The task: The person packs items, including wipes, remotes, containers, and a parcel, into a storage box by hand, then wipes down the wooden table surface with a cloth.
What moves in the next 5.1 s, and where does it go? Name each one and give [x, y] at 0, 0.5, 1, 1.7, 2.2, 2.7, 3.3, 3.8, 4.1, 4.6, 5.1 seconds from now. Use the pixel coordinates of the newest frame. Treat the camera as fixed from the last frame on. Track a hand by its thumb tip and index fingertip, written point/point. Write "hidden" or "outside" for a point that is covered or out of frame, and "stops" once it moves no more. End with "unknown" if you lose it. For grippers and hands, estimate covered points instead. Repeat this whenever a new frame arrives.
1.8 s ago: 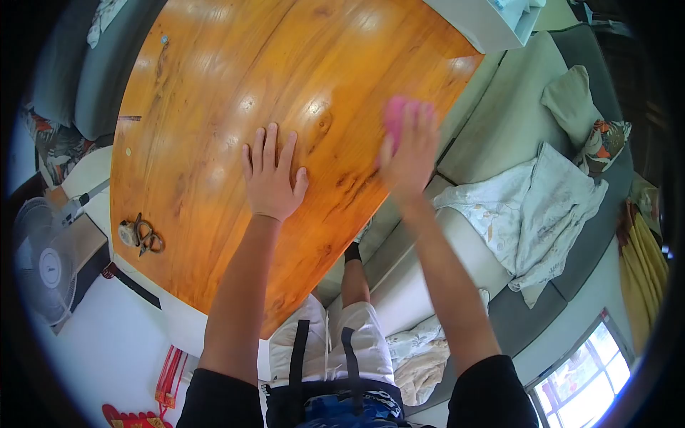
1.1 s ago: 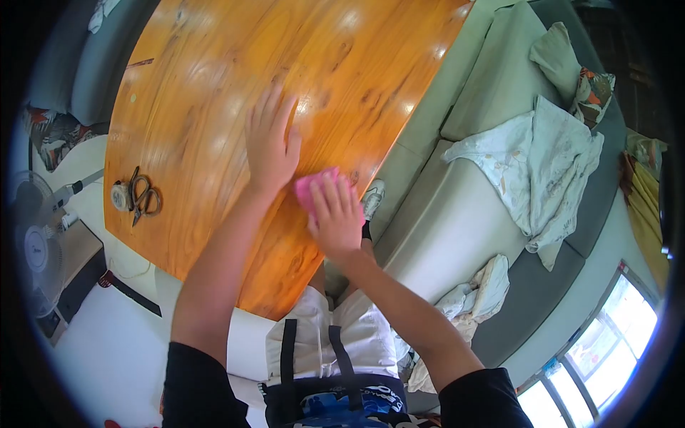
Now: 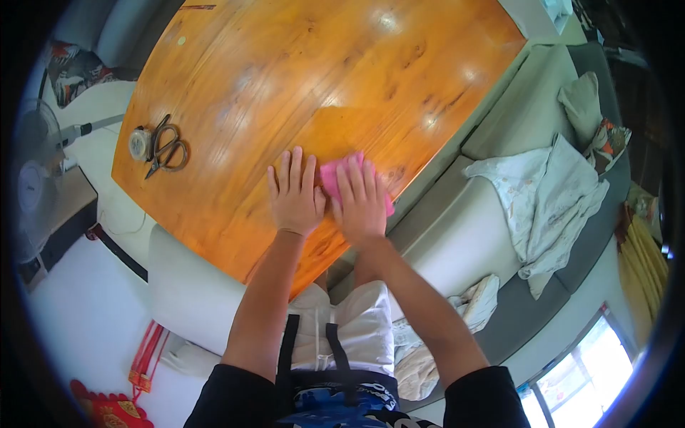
pink cloth: [353, 184] [351, 183] [365, 127] [364, 145] [356, 99] [329, 98] [331, 125] [348, 116] [290, 207] [222, 232] [235, 242]
left hand: [316, 186]/[309, 156] [316, 187]/[309, 156] [315, 186]/[310, 156] [316, 188]/[309, 157] [315, 189]/[310, 159] [315, 190]/[311, 160] [316, 189]/[311, 159] [281, 196]/[271, 166] [253, 235]/[242, 212] [227, 243]/[209, 224] [255, 253]/[236, 233]
right hand: [335, 194]/[343, 161] [335, 195]/[339, 161] [350, 135]/[366, 99] [336, 167]/[344, 131] [326, 124]/[333, 86] [313, 129]/[306, 96] [319, 155]/[309, 123] [330, 129]/[341, 88] [291, 236]/[270, 207] [230, 246]/[212, 215] [260, 204]/[244, 182]

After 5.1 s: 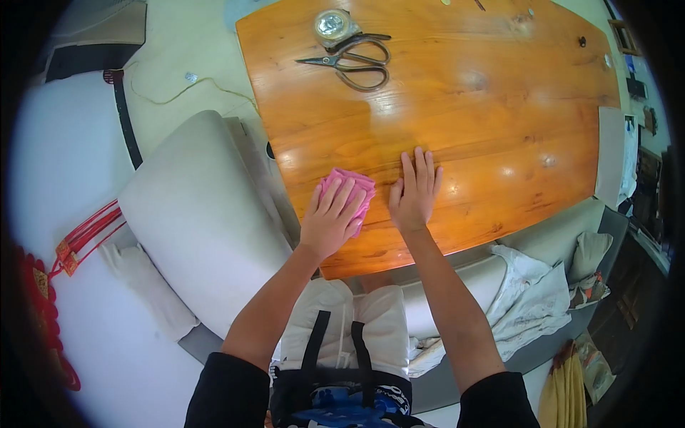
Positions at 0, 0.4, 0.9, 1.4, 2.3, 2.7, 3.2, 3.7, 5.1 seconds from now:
pink cloth: [346, 196] [300, 121] [294, 116] [301, 115] [385, 141] [372, 147] [369, 127] [367, 120] [404, 172]
left hand: [355, 219]/[359, 190] [314, 139]/[309, 107] [302, 127]/[296, 97] [312, 128]/[306, 96] [321, 153]/[307, 125] [322, 154]/[306, 125] unknown
right hand: [400, 181]/[405, 154] [401, 181]/[405, 155] [401, 181]/[405, 155] [405, 182]/[415, 156] [358, 153]/[372, 122] [357, 161]/[351, 137] [355, 142]/[344, 124] [348, 133]/[341, 116] [391, 193]/[400, 156]

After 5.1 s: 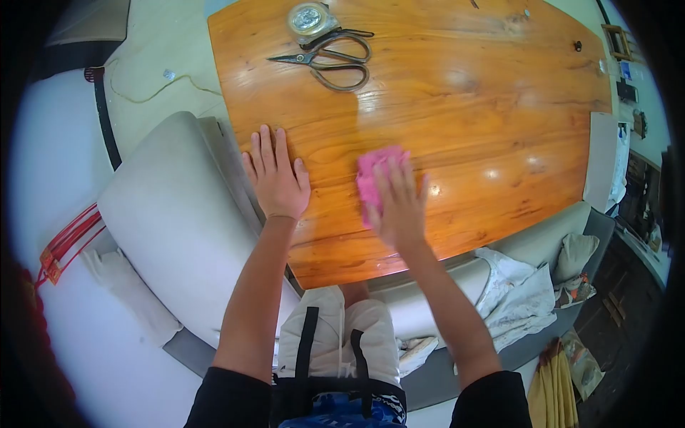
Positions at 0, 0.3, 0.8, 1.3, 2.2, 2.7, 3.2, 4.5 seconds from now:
pink cloth: [384, 180] [403, 139] [424, 135] [452, 157] [396, 151] [429, 136] [403, 160] [461, 193]
right hand: [369, 202]/[380, 163] [369, 164]/[392, 128] [394, 150]/[416, 116] [429, 179]/[451, 149] [376, 170]/[388, 134] [399, 142]/[423, 109] [380, 170]/[391, 137] [446, 201]/[463, 177]

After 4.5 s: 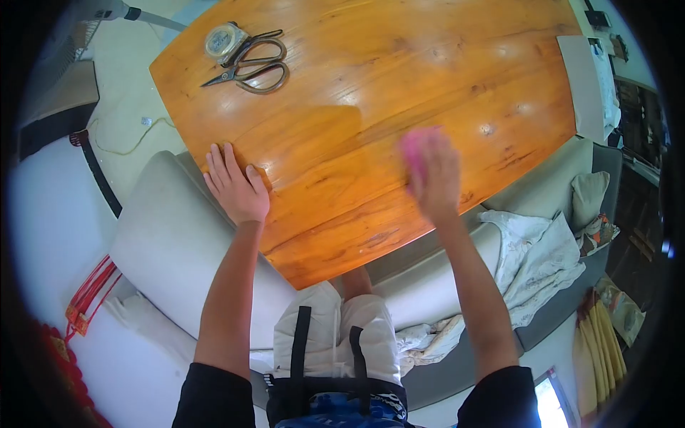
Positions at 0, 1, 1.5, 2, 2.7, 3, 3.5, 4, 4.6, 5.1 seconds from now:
pink cloth: [426, 156] [320, 216] [288, 234] [381, 228] [402, 239] [410, 214] [429, 198] [444, 188] [481, 170] [434, 216]
left hand: [248, 167]/[227, 144] [250, 168]/[228, 140] [231, 188]/[238, 157] [237, 188]/[238, 155] [302, 214]/[313, 189] [338, 216]/[350, 190] [380, 194]/[390, 164] [378, 198]/[387, 164] unknown
right hand: [414, 169]/[422, 139] [290, 237]/[293, 206] [266, 254]/[255, 231] [358, 227]/[369, 204] [411, 233]/[417, 215] [438, 229]/[456, 215] [419, 213]/[438, 183] [427, 203]/[440, 177] [462, 177]/[478, 153] [426, 228]/[435, 203]

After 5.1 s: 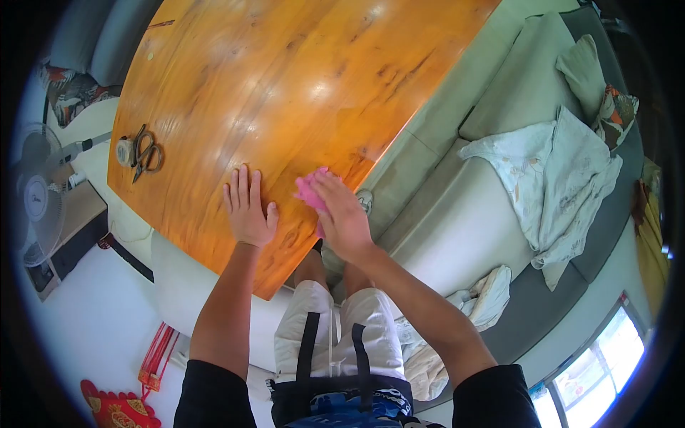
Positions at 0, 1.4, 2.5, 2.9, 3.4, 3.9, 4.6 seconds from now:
pink cloth: [321, 196] [321, 157] [362, 153] [371, 145] [371, 149] [375, 145] [375, 143]
right hand: [320, 212]/[313, 183] [293, 173]/[305, 134] [348, 165]/[362, 127] [354, 158]/[369, 120] [352, 162]/[365, 124] [361, 155]/[382, 119] [364, 149]/[383, 114]

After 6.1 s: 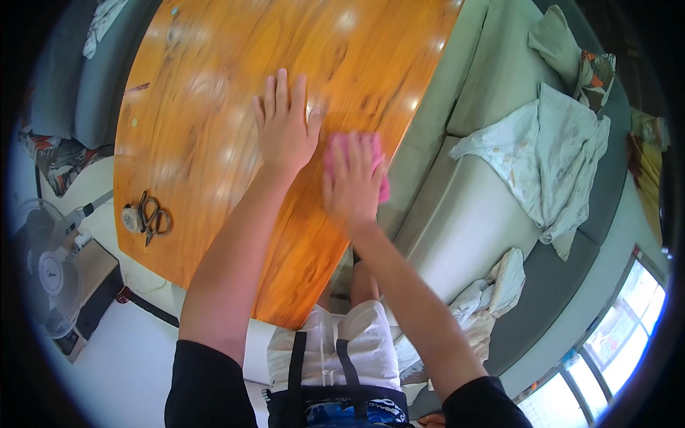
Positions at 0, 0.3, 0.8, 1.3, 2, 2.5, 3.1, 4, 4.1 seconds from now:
pink cloth: [356, 166] [358, 149] [362, 99] [377, 68] [401, 52] [392, 58] [347, 43] [388, 5] outside
right hand: [329, 171]/[336, 140] [335, 163]/[339, 126] [342, 119]/[335, 83] [366, 82]/[354, 52] [381, 62]/[381, 32] [382, 71]/[382, 34] [358, 47]/[367, 13] [373, 16]/outside [379, 9]/outside

